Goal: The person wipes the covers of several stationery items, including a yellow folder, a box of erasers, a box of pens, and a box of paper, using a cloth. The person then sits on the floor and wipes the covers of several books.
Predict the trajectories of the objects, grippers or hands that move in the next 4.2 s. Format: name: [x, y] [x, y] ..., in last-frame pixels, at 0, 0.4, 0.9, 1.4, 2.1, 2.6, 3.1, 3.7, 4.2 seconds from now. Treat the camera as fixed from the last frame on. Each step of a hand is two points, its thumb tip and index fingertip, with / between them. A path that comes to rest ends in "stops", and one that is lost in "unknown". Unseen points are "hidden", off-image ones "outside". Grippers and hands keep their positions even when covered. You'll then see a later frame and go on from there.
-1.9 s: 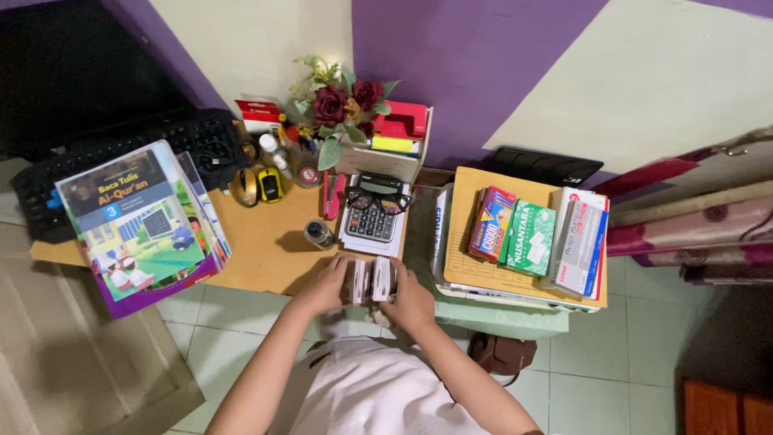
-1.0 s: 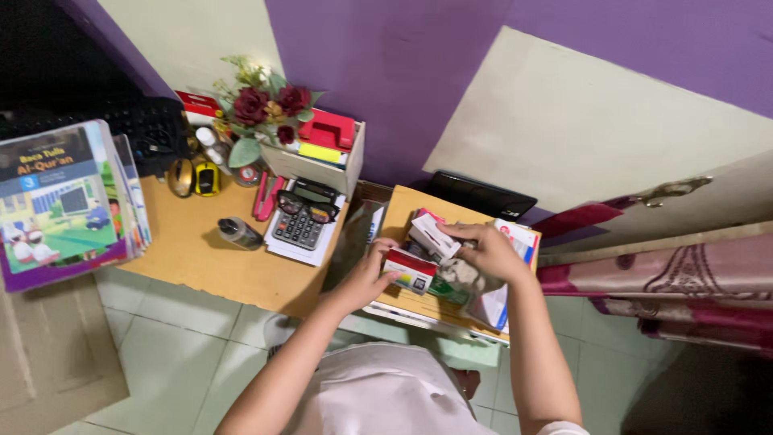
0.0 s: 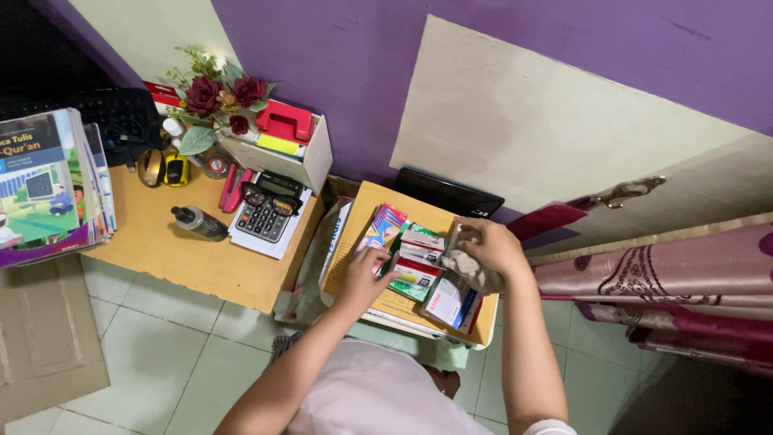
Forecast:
beige cleaning cloth: [471, 268] [481, 298] [484, 277] [287, 283] [169, 231] [209, 219] stops
Baca Tulis Al-Qur'an book: [30, 181] [30, 181] [30, 181] [30, 181] [30, 181] [42, 177] [56, 179] [36, 211] [42, 287]
stack of colorful textbooks: [48, 193] [48, 193] [48, 193] [48, 193] [48, 193] [49, 184] [66, 189] [48, 217] [54, 287]
left hand: [397, 275]/[385, 260] [369, 256]/[359, 240] [346, 262]/[339, 242] [183, 279]/[182, 275] [63, 275]/[61, 266] [19, 225]/outside [26, 211]/[48, 214] [25, 251]/[41, 244] [17, 314]/[29, 305]
right hand: [462, 246]/[459, 217] [480, 265]/[491, 249] [485, 244]/[487, 237] [248, 252]/[258, 258] [141, 255]/[144, 230] [119, 195]/[148, 184] [74, 179]/[104, 180] [59, 212]/[91, 204] [76, 290]/[108, 261]

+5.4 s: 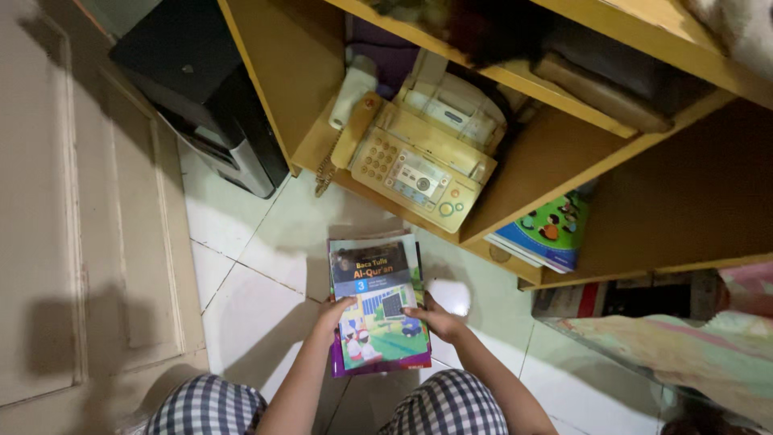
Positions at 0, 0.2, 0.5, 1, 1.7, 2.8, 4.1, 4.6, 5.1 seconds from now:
beige cleaning cloth: [743, 27] [743, 27] [743, 27] [743, 27] outside [512, 114] [476, 320] stops
small spray bottle with black cap: [682, 16] [682, 16] [682, 16] [682, 16] [735, 39] [592, 195] [510, 331] [501, 333] [501, 333]
Baca Tulis Al-Qur'an book: [378, 302] [374, 307] [370, 277] [370, 277] [370, 277] [370, 277] [370, 277] [385, 296] [398, 298]
stack of colorful textbooks: [379, 306] [374, 308] [370, 284] [370, 284] [370, 284] [370, 284] [370, 284] [383, 299] [395, 300]
left hand: [356, 298]/[352, 293] [355, 305]/[350, 295] [363, 263]/[335, 240] [438, 240]/[427, 210] [575, 117]/[635, 40] [482, 127]/[443, 156] [436, 311]/[439, 292] [379, 284]/[355, 254] [379, 290]/[350, 264]
right hand: [406, 312]/[410, 292] [397, 320]/[406, 295] [399, 287]/[408, 263] [469, 240]/[465, 222] [672, 90]/[759, 53] [523, 209]/[553, 178] [490, 329]/[509, 306] [389, 316]/[414, 307] [401, 314]/[423, 307]

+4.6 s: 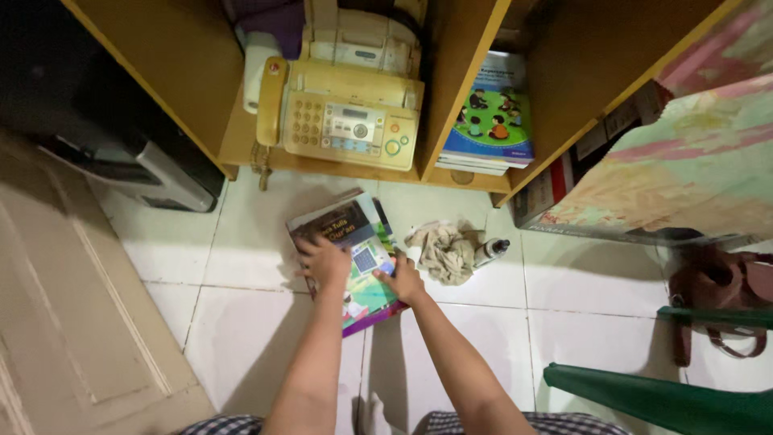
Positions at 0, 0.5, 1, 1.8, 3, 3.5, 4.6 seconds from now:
beige cleaning cloth: [444, 251] [444, 251] [444, 251] [444, 251] [444, 251] [444, 251] [381, 294]
small spray bottle with black cap: [489, 251] [489, 251] [462, 237] [439, 303] [436, 309] [492, 280] [504, 284]
Baca Tulis Al-Qur'an book: [351, 262] [379, 257] [389, 246] [399, 287] [382, 272] [385, 258] [396, 263]
stack of colorful textbooks: [355, 265] [377, 259] [387, 249] [392, 261] [389, 268] [389, 259] [401, 256]
left hand: [349, 249]/[308, 232] [353, 255]/[312, 243] [364, 249]/[326, 231] [371, 270]/[352, 239] [347, 268]/[344, 273] [360, 293]/[337, 257] [358, 300]/[352, 257]
right hand: [377, 275]/[399, 253] [387, 268]/[407, 248] [422, 254]/[455, 248] [410, 292]/[426, 258] [429, 317]/[435, 285] [479, 273]/[509, 268] [385, 302]/[389, 276]

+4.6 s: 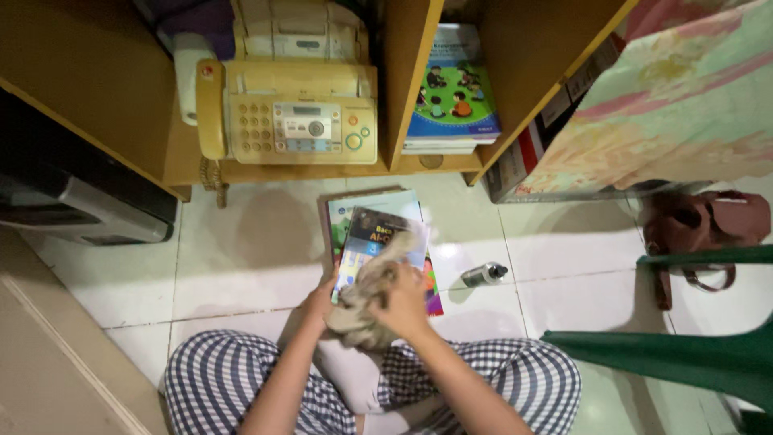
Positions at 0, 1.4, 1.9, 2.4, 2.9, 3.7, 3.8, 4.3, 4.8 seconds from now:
beige cleaning cloth: [367, 297] [388, 298] [395, 244] [384, 297] [386, 274] [401, 297] [386, 317] [434, 278] [398, 277]
Baca Tulis Al-Qur'an book: [378, 266] [385, 274] [388, 281] [395, 291] [399, 289] [396, 285] [393, 283] [391, 297] [399, 302]
left hand: [346, 304]/[335, 262] [351, 313]/[343, 280] [355, 313]/[340, 276] [356, 321]/[354, 280] [360, 318]/[355, 284] [356, 312]/[356, 278] [356, 311]/[356, 278] [352, 321]/[355, 287] [352, 327]/[360, 289]
right hand: [373, 303]/[374, 278] [368, 309]/[372, 284] [395, 242]/[392, 218] [374, 299]/[365, 280] [364, 292]/[375, 263] [376, 315]/[389, 282] [367, 344]/[372, 308] [414, 288]/[425, 265] [378, 281]/[380, 262]

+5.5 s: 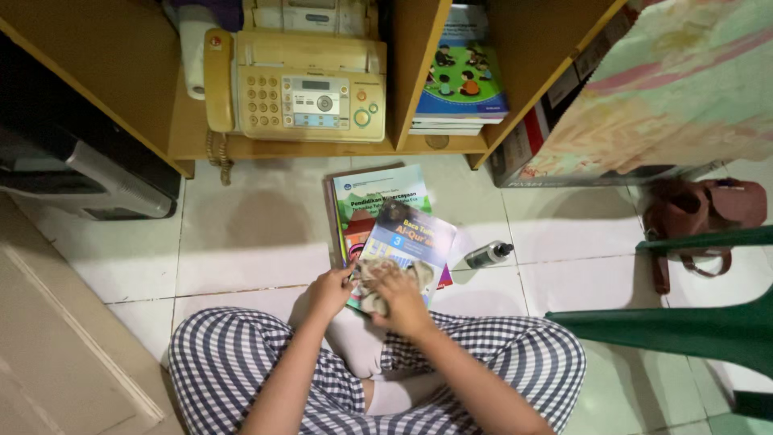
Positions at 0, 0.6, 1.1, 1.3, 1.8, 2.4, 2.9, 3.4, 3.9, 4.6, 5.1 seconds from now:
beige cleaning cloth: [386, 283] [373, 289] [386, 295] [382, 293] [386, 275] [411, 227] [399, 216] [401, 263] [420, 233] [367, 295] [425, 276]
Baca Tulis Al-Qur'an book: [400, 262] [407, 264] [409, 257] [403, 255] [403, 246] [400, 261] [398, 265] [395, 261] [394, 259] [384, 264] [371, 205]
left hand: [353, 282]/[355, 263] [349, 295]/[363, 258] [352, 291]/[361, 261] [351, 289]/[358, 261] [359, 285]/[354, 261] [364, 292]/[354, 261] [362, 291]/[355, 260] [358, 294]/[358, 259] [360, 293]/[355, 257] [337, 299]/[334, 269] [327, 253]/[330, 235]
right hand: [377, 317]/[369, 279] [353, 327]/[351, 289] [383, 331]/[364, 306] [389, 334]/[371, 313] [386, 307]/[370, 277] [393, 252]/[399, 224] [382, 218]/[389, 198] [378, 295]/[383, 259] [404, 246]/[420, 216] [361, 326]/[353, 296] [423, 282]/[430, 257]

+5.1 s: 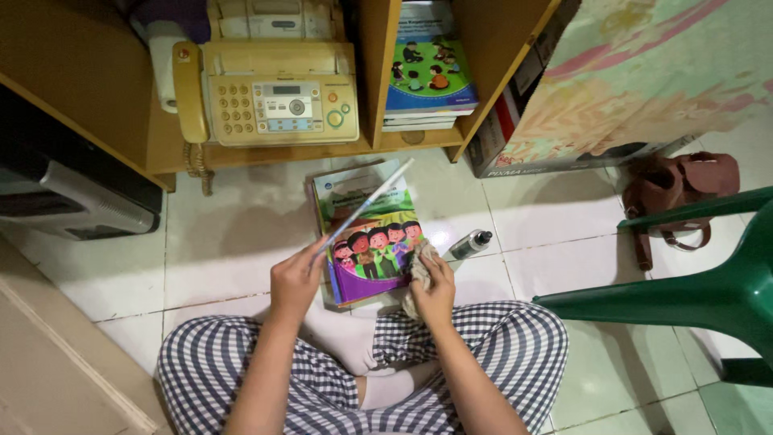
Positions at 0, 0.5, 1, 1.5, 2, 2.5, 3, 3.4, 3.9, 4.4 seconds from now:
beige cleaning cloth: [419, 275] [426, 255] [418, 224] [373, 292] [393, 245] [380, 278] [358, 280] [393, 270] [391, 274] [389, 276]
Baca Tulis Al-Qur'an book: [362, 208] [365, 255] [369, 263] [379, 276] [386, 295] [391, 279] [390, 270] [371, 259] [218, 234] [263, 273]
left hand: [322, 257]/[324, 240] [368, 306]/[359, 281] [365, 309]/[329, 263] [339, 296]/[333, 264] [349, 303]/[347, 275] [348, 288]/[344, 273] [345, 292]/[344, 277] [330, 290]/[329, 276] [281, 270]/[271, 253] [323, 284]/[316, 276]
right hand: [418, 281]/[423, 257] [430, 258]/[436, 237] [410, 235]/[412, 210] [370, 316]/[357, 284] [386, 243]/[385, 226] [372, 286]/[364, 263] [349, 296]/[346, 273] [383, 283]/[383, 262] [386, 278]/[386, 259] [392, 276]/[389, 259]

